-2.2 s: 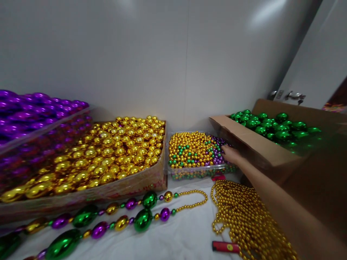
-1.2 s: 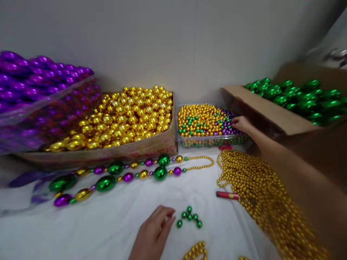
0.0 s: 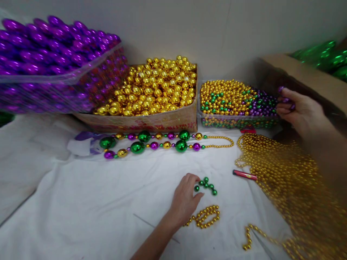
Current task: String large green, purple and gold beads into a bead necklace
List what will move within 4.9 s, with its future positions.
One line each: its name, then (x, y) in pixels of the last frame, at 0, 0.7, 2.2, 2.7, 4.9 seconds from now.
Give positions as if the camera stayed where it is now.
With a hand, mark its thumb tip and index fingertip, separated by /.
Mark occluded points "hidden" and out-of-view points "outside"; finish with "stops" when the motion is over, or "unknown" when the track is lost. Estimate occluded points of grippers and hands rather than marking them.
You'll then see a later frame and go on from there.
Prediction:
bunch of small purple beads: hidden (233, 182) (225, 182) stops
left hand: (199, 193)/(201, 184) (197, 190)/(198, 181) (187, 172)/(192, 166) (173, 179)/(176, 176) unknown

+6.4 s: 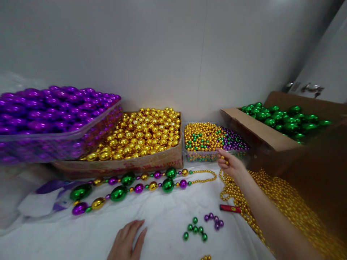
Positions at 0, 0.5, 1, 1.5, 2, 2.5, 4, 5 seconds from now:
bunch of small gold beads: (224, 159) (213, 149) (219, 205) (213, 207) (215, 202) (217, 201) (209, 199) hidden
left hand: (145, 233)/(144, 223) (145, 232)/(145, 223) (147, 231)/(147, 223) (147, 232)/(146, 224) (146, 232)/(147, 225) (146, 232)/(147, 225) (146, 233)/(147, 226) (140, 243)/(144, 235)
right hand: (218, 151)/(216, 152) (211, 145)/(210, 145) (220, 194)/(213, 194) (215, 194)/(206, 196) (215, 190)/(207, 193) (215, 206)/(209, 194) (205, 206)/(201, 201) (123, 158)/(126, 147)

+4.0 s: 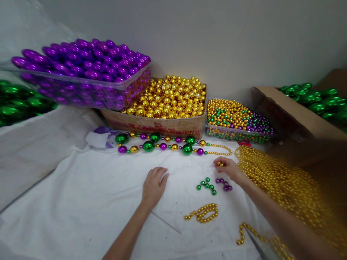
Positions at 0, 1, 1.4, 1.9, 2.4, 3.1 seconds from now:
bunch of small gold beads: (220, 165) hidden hidden hidden (218, 175) (218, 175)
three large gold beads: hidden hidden hidden (178, 102) (204, 111) (223, 131)
left hand: (167, 174)/(168, 170) (162, 179)/(165, 175) (162, 179)/(165, 175) (162, 179)/(165, 174) (188, 118)/(189, 115) (202, 110)/(194, 111)
right hand: (216, 168)/(213, 164) (152, 114)/(154, 105) (159, 113)/(161, 107) (170, 93)/(171, 92) (207, 103)/(198, 105) (227, 122)/(216, 122)

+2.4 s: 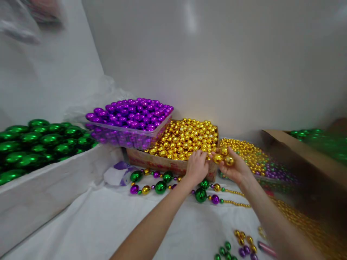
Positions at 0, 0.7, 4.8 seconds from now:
three large gold beads: (224, 157) (243, 179) hidden
left hand: (208, 161)/(208, 158) (220, 153)/(211, 152) (153, 126)/(152, 123)
right hand: (226, 149)/(218, 150) (248, 169)/(237, 168) unknown

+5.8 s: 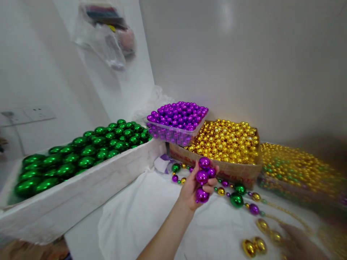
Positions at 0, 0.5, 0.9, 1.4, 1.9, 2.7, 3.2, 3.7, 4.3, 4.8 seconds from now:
four large purple beads: (205, 178) (207, 195) (214, 204) (202, 215) (194, 205) (217, 235) (228, 231) (234, 225) (232, 220) (234, 219)
single large purple bead: hidden hidden hidden hidden hidden outside outside outside (272, 227) (278, 227)
left hand: (200, 161)/(212, 162) (202, 178)/(212, 179) (207, 184)/(220, 187) (199, 197)/(208, 203) (191, 186)/(201, 189) (214, 209)/(226, 217) (223, 207)/(237, 215) (229, 203)/(242, 213) (229, 199)/(242, 210) (231, 197)/(244, 209)

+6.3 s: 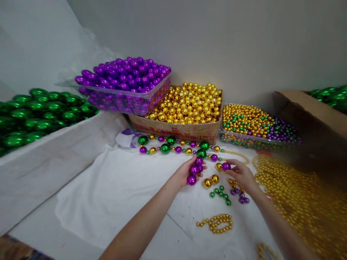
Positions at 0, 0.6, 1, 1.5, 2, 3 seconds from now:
four large purple beads: (195, 170) (193, 171) (193, 170) (194, 173) (194, 173) (201, 166)
single large purple bead: (226, 167) (215, 166) (222, 163) (229, 167) (219, 166) (215, 167)
left hand: (196, 156)/(204, 163) (194, 155)/(202, 163) (192, 155)/(202, 162) (193, 157)/(203, 165) (194, 158)/(203, 166) (208, 167)/(206, 166)
right hand: (226, 169)/(225, 162) (216, 169)/(214, 160) (222, 165)/(222, 160) (229, 168)/(230, 163) (219, 169)/(219, 163) (216, 169)/(213, 162)

